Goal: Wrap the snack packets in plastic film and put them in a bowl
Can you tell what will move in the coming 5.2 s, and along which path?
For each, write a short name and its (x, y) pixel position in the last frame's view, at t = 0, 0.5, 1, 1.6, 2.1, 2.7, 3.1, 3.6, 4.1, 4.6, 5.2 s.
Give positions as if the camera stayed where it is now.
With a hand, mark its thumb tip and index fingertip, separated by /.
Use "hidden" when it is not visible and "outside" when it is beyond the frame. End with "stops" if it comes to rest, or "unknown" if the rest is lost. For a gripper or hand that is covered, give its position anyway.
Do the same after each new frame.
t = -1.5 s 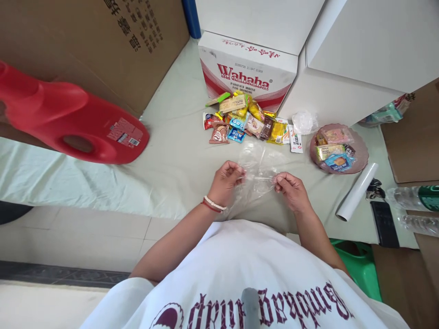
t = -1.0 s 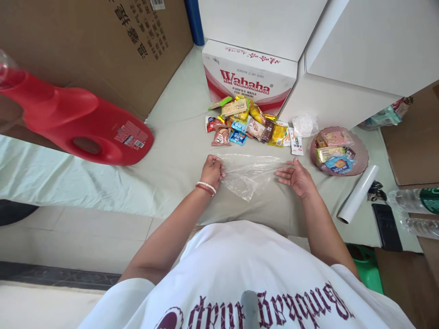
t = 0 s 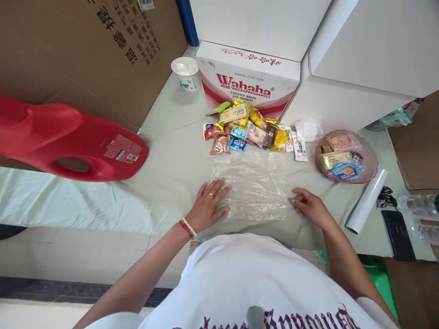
pink snack packet: (256, 134) (256, 132) (254, 194) stops
left hand: (227, 204)/(231, 187) (246, 199)/(247, 182) (247, 206)/(240, 179) (234, 212)/(229, 190) (222, 187)/(219, 176) (215, 203)/(225, 197) (217, 219)/(230, 204) (221, 213)/(227, 211) (219, 214)/(225, 206) (219, 213)/(225, 207) (216, 213)/(220, 198)
right hand: (292, 196)/(295, 190) (259, 137)/(257, 127) (258, 180)/(253, 177) (259, 159)/(255, 152) (241, 154)/(237, 145) (278, 189)/(272, 186) (257, 205)/(247, 195) (255, 201)/(247, 190) (239, 141)/(234, 132) (257, 144)/(248, 142) (249, 150)/(248, 149)

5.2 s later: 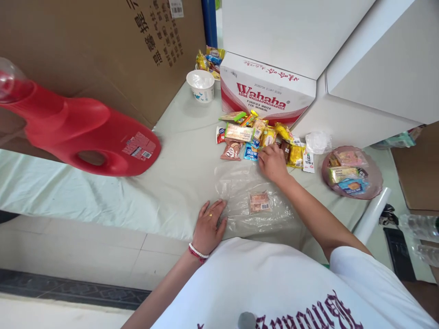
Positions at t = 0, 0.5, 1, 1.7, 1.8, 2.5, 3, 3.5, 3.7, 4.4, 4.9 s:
clear plastic film sheet: (254, 198) (254, 198) (254, 198) (254, 198) (254, 198) (254, 198) (257, 205) (264, 205) (255, 200) (260, 200) (244, 194)
left hand: (224, 217)/(229, 202) (223, 218)/(225, 204) (219, 217)/(228, 207) (218, 223)/(228, 214) (218, 221)/(226, 213) (221, 215)/(224, 205) (220, 220)/(232, 215) (223, 210)/(240, 202) (223, 210)/(229, 209) (260, 189)/(255, 182) (225, 173)/(224, 174)

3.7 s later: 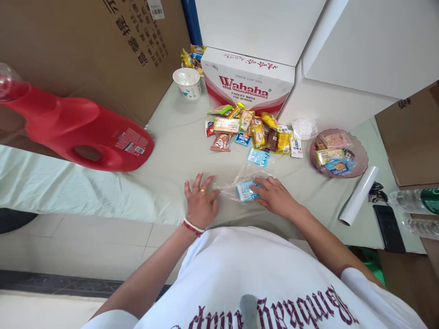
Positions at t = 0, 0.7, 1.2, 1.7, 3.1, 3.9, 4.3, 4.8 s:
clear plastic film sheet: (244, 186) (249, 184) (235, 182) (240, 181) (240, 191) (236, 184) stops
light blue snack packet: (259, 157) (259, 157) (259, 157) (259, 157) (259, 157) (259, 157) (255, 164) (277, 155)
left hand: (214, 197)/(220, 196) (245, 172)/(240, 167) (214, 163)/(214, 164) (229, 198)/(232, 187) (203, 222)/(210, 224) (188, 184)/(187, 179) (247, 195)/(254, 190) (245, 195)/(251, 187)
right hand: (259, 199)/(251, 189) (250, 198)/(243, 182) (250, 197)/(243, 185) (254, 204)/(247, 189) (268, 218)/(266, 222) (261, 182)/(265, 187) (258, 174)/(255, 168) (243, 166)/(243, 159)

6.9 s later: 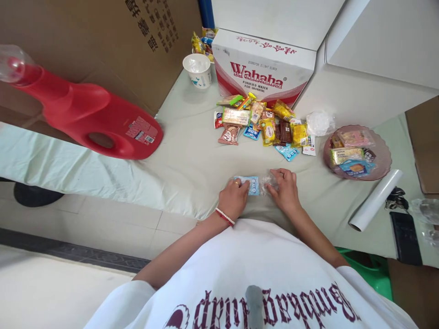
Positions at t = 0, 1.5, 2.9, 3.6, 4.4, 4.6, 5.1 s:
clear plastic film sheet: (254, 186) (388, 151) hidden (374, 152) stops
light blue snack packet: (250, 186) (387, 151) hidden (374, 152) stops
clear plastic film sheet: hidden hidden (330, 118) (274, 183) (262, 194) (264, 194) (258, 190)
left hand: (248, 188)/(250, 186) (240, 192)/(236, 191) (207, 199)/(210, 199) (265, 181)/(264, 184) (250, 189)/(250, 183) (257, 189)/(259, 189) (244, 174)/(243, 182)
right hand: (267, 184)/(267, 175) (384, 157)/(395, 148) (332, 125)/(333, 124) (277, 187)/(277, 190) (279, 183)/(277, 182) (280, 178)/(278, 176) (275, 184)/(281, 178)

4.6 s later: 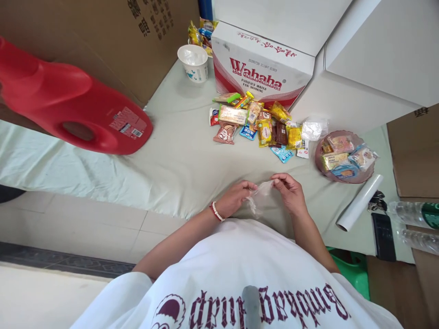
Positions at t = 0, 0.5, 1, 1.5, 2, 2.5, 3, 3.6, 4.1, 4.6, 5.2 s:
clear plastic film sheet: (259, 196) (254, 191) (253, 198) (249, 172) (242, 182) (239, 179) (241, 178) (239, 190) (246, 187) (258, 178) (246, 174)
left hand: (253, 190)/(255, 190) (240, 175)/(238, 182) (244, 180)/(240, 185) (232, 171)/(239, 179) (223, 171)/(239, 171) (221, 169)/(235, 166) (211, 167)/(224, 163) (211, 192)/(194, 178) (229, 169)/(228, 173) (233, 175)/(235, 167) (230, 179)/(229, 164)
right hand: (276, 180)/(273, 178) (271, 186)/(276, 179) (263, 194)/(262, 184) (304, 162)/(306, 161) (245, 183)/(247, 184) (250, 187)/(250, 194) (264, 187)/(264, 191) (272, 174)/(271, 175) (273, 170)/(272, 171) (289, 167)/(291, 157) (272, 196)/(272, 186)

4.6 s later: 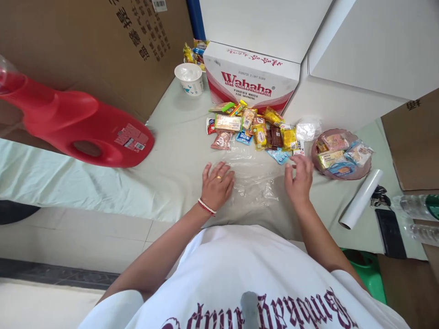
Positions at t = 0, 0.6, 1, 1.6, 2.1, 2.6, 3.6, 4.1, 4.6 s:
clear plastic film sheet: (254, 181) (243, 178) (241, 182) (241, 182) (241, 182) (241, 182) (241, 182) (237, 184) (234, 170)
dark brown snack packet: (276, 137) (276, 137) (276, 137) (272, 134) (267, 138) (273, 155) (236, 179) (240, 180) (240, 180)
left hand: (231, 179)/(232, 172) (228, 184)/(227, 169) (229, 190)/(228, 174) (229, 190)/(228, 174) unknown
right hand: (284, 168)/(285, 158) (270, 198)/(271, 188) (286, 150)/(283, 151) (271, 140)/(279, 134) (261, 143)/(273, 138) (273, 165)/(273, 151) (240, 186)/(239, 175) (260, 204)/(258, 206) (262, 162)/(261, 159)

